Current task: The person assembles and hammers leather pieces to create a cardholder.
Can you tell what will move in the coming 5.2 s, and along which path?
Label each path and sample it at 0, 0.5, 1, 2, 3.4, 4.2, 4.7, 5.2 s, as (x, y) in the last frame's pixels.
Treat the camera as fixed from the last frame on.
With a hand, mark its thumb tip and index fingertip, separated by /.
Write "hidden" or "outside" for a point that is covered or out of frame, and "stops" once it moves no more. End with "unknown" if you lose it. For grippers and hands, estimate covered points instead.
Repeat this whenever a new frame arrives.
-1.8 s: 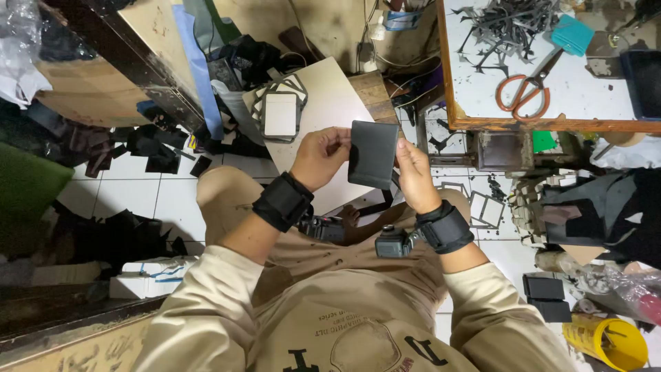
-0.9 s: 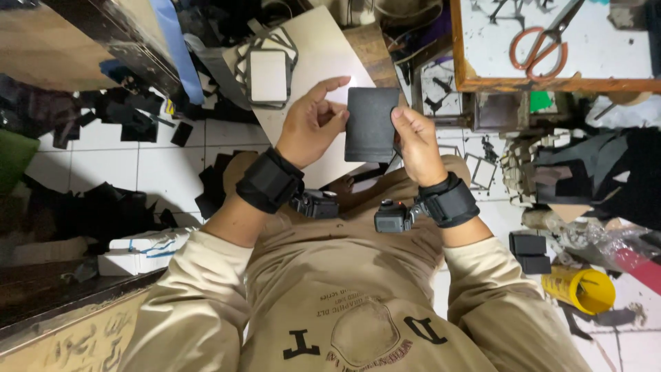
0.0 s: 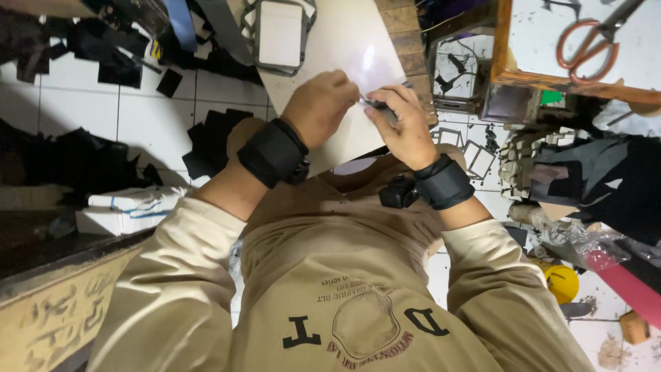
black leather card panel with white backing: (374, 104) (335, 99) (334, 100) (332, 101) (334, 100) (340, 97) stops
left hand: (350, 103)/(352, 100) (334, 133)/(337, 123) (330, 130)/(334, 125) (333, 131)/(332, 127) (334, 131)/(324, 94) (333, 118)/(332, 95) (334, 132)/(333, 95) (335, 130)/(335, 94)
right hand: (369, 110)/(371, 96) (348, 138)/(346, 133) (349, 141)/(348, 136) (345, 140)/(341, 135) (345, 137)/(341, 135) (343, 137)/(342, 134) (343, 139)/(336, 136) (349, 138)/(341, 135)

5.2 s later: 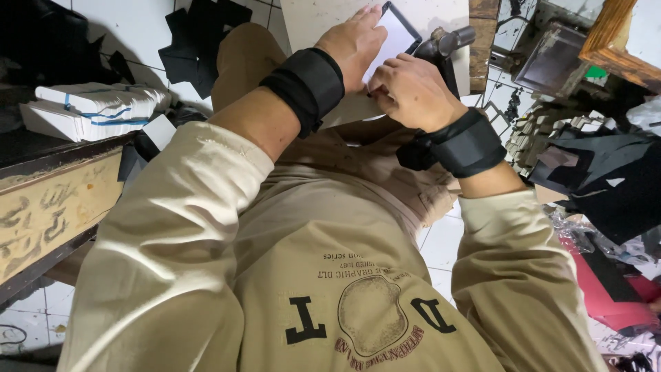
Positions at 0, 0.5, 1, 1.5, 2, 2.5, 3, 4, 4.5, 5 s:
metal hammer with dark handle: (447, 66) (447, 66) (447, 66) (447, 66) (440, 91) (401, 106) (419, 100) (491, 39) (460, 22) (462, 47)
left hand: (361, 79)/(377, 33) (366, 89)/(377, 34) (368, 85)/(377, 39) (367, 85)/(377, 38) (365, 82)/(373, 43) (365, 68)/(374, 35) (361, 67)/(361, 66) (371, 62)/(379, 46) (377, 49)/(372, 42) (382, 43)/(376, 36)
right hand: (384, 98)/(376, 92) (381, 96)/(376, 92) (382, 94)/(376, 90) (389, 74)/(406, 47) (432, 92)/(440, 77) (391, 110)/(406, 100) (402, 104)/(413, 91) (466, 51)/(470, 29) (444, 38)/(454, 9) (445, 62)/(454, 37)

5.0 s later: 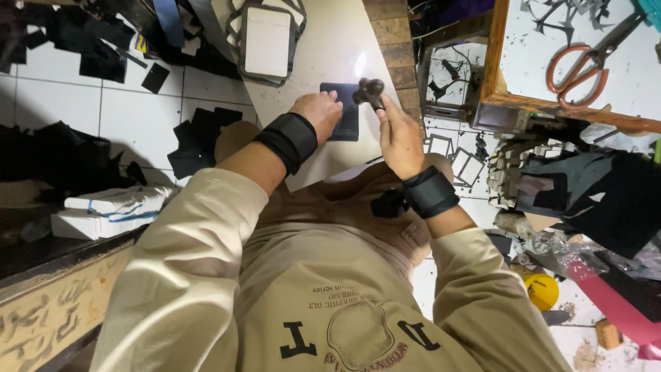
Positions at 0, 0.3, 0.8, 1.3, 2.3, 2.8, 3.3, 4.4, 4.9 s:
black leather card panel with white backing: (341, 112) (341, 109) (342, 106) (339, 121) (330, 123) (331, 118) (315, 132) (336, 117) (334, 116)
metal hammer with dark handle: (376, 102) (376, 115) (376, 131) (374, 135) (361, 127) (352, 140) (356, 148) (381, 105) (370, 114)
left hand: (337, 109)/(333, 105) (336, 107)/(333, 105) (336, 101)/(327, 114) (347, 105)/(348, 107) (332, 109)/(323, 114) (322, 131)/(328, 105) (319, 128)/(316, 104) (335, 107)/(331, 108) (330, 110)/(336, 105)
right hand: (381, 114)/(382, 95) (381, 125)/(383, 107) (381, 140)/(381, 123) (379, 143)/(378, 127) (367, 133)/(367, 118) (358, 147)/(357, 134) (360, 154)/(361, 144) (386, 115)/(388, 97) (376, 122)/(376, 107)

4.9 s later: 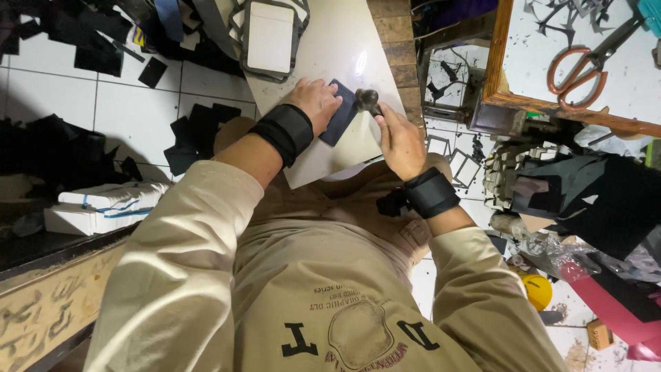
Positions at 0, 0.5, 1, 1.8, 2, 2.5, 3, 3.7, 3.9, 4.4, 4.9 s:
black leather card panel with white backing: (337, 112) (340, 107) (341, 102) (336, 105) (336, 105) (338, 104) (339, 103) (169, 126) (173, 142) hidden hidden
metal hammer with dark handle: (374, 110) (363, 125) (350, 144) (326, 126) (321, 118) (390, 98) (391, 102) (402, 123) (409, 121) stops
second leather card panel with white backing and dark border: (271, 37) (271, 37) (271, 37) (271, 37) (271, 37) (271, 37) (271, 37) (271, 37) (271, 37) (271, 37) (289, 50)
left hand: (332, 107)/(338, 102) (331, 106)/(340, 96) (326, 122)/(338, 94) (296, 68)/(285, 87) (291, 72)/(284, 77) (338, 125)/(317, 87) (323, 104)/(319, 97) (158, 127)/(151, 129) (159, 138)/(146, 132) (278, 75)/(265, 38) (282, 68)/(285, 20)
right hand: (379, 118)/(379, 103) (368, 134)/(367, 119) (355, 151)/(354, 139) (330, 132)/(331, 119) (325, 124)/(326, 114) (390, 111)/(397, 91) (391, 116)/(396, 97) (379, 122)/(395, 95) (384, 118)/(399, 89) stops

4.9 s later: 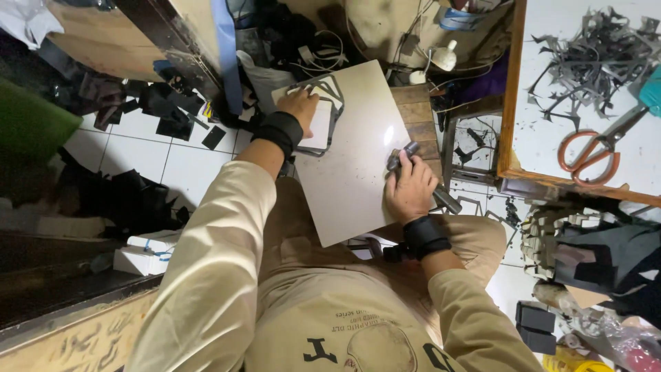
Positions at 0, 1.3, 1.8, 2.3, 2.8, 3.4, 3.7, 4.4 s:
metal hammer with dark handle: (420, 177) (415, 162) stops
second leather card panel with white backing and dark border: (315, 124) (367, 191) (358, 189) (356, 193) (360, 195) (360, 189) stops
left hand: (311, 136)/(314, 101) (352, 180)/(349, 169) (347, 193)/(348, 171) (351, 199)/(350, 179) (348, 201)/(353, 174) (358, 207)/(360, 178) (358, 207)/(365, 179) (358, 208)/(371, 178)
right hand: (392, 175)/(405, 151) (375, 177)/(372, 174) (360, 170)/(358, 165) (364, 186)/(358, 181) (372, 189)/(363, 180) (377, 189)/(372, 183) (378, 189)/(375, 184) (380, 190)/(383, 175)

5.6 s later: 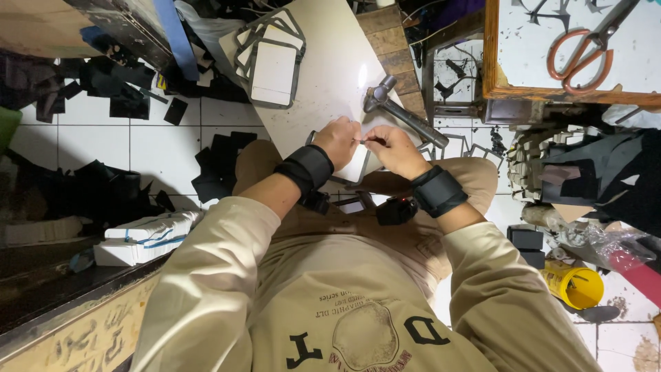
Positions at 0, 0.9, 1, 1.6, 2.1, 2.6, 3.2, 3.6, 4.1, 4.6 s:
metal hammer with dark handle: (400, 113) (400, 113) (400, 113) (400, 113) (400, 113) (400, 113) (393, 102) (380, 115) (375, 122) (361, 129)
second leather card panel with white backing and dark border: (344, 155) (340, 152) (340, 149) (337, 148) (336, 148) (335, 146) (332, 139) stops
left hand: (356, 141)/(356, 139) (348, 137)/(346, 133) (339, 139)/(341, 140) (336, 144)/(339, 143) (337, 143)/(340, 142) (338, 142)/(339, 142) (336, 150)/(333, 149) (334, 154)/(332, 152) (330, 159)/(336, 147) (327, 167)/(337, 145)
right hand: (367, 143)/(365, 144) (363, 144)/(362, 139) (362, 141)/(361, 137) (357, 138)/(354, 134) (360, 142)/(356, 136) (366, 154)/(352, 136) (395, 113)/(398, 97) (384, 123)/(385, 113) (381, 131)/(383, 112) (366, 136)/(364, 116)

